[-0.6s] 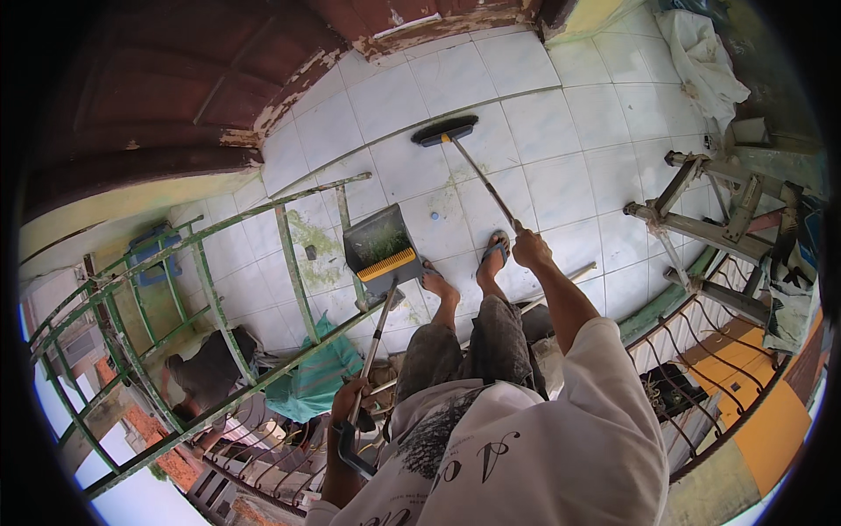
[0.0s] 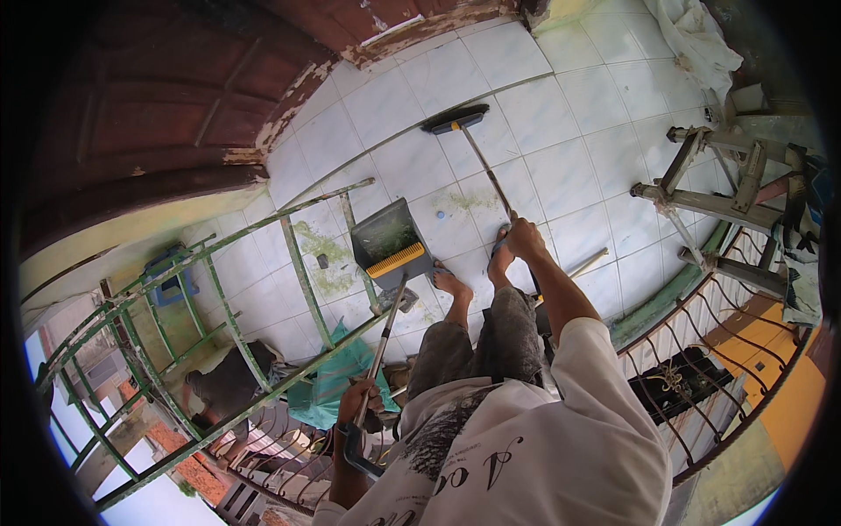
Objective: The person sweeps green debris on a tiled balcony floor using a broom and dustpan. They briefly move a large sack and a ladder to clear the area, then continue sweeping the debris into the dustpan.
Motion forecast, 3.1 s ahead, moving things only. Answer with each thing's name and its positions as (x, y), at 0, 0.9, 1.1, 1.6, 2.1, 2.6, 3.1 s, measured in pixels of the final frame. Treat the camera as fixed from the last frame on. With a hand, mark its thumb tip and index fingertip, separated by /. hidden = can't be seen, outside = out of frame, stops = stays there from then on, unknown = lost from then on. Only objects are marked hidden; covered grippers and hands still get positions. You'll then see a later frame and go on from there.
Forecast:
black and yellow broom with metal handle: (474, 147) (460, 216) (472, 233) (501, 180) (439, 245) (435, 296) (469, 217)
gray long-handled dustpan with yellow comb: (392, 245) (401, 281) (408, 286) (436, 284) (424, 288) (430, 285) (434, 278)
left hand: (368, 379)/(368, 385) (417, 398)/(419, 408) (428, 398)/(429, 406) (441, 361)/(447, 366) (448, 344)/(451, 350) stops
right hand: (514, 233)/(514, 227) (541, 296)/(536, 275) (566, 307)/(560, 286) (535, 256)/(540, 243) (508, 316)/(513, 296) (506, 362)/(511, 341) (522, 294)/(526, 270)

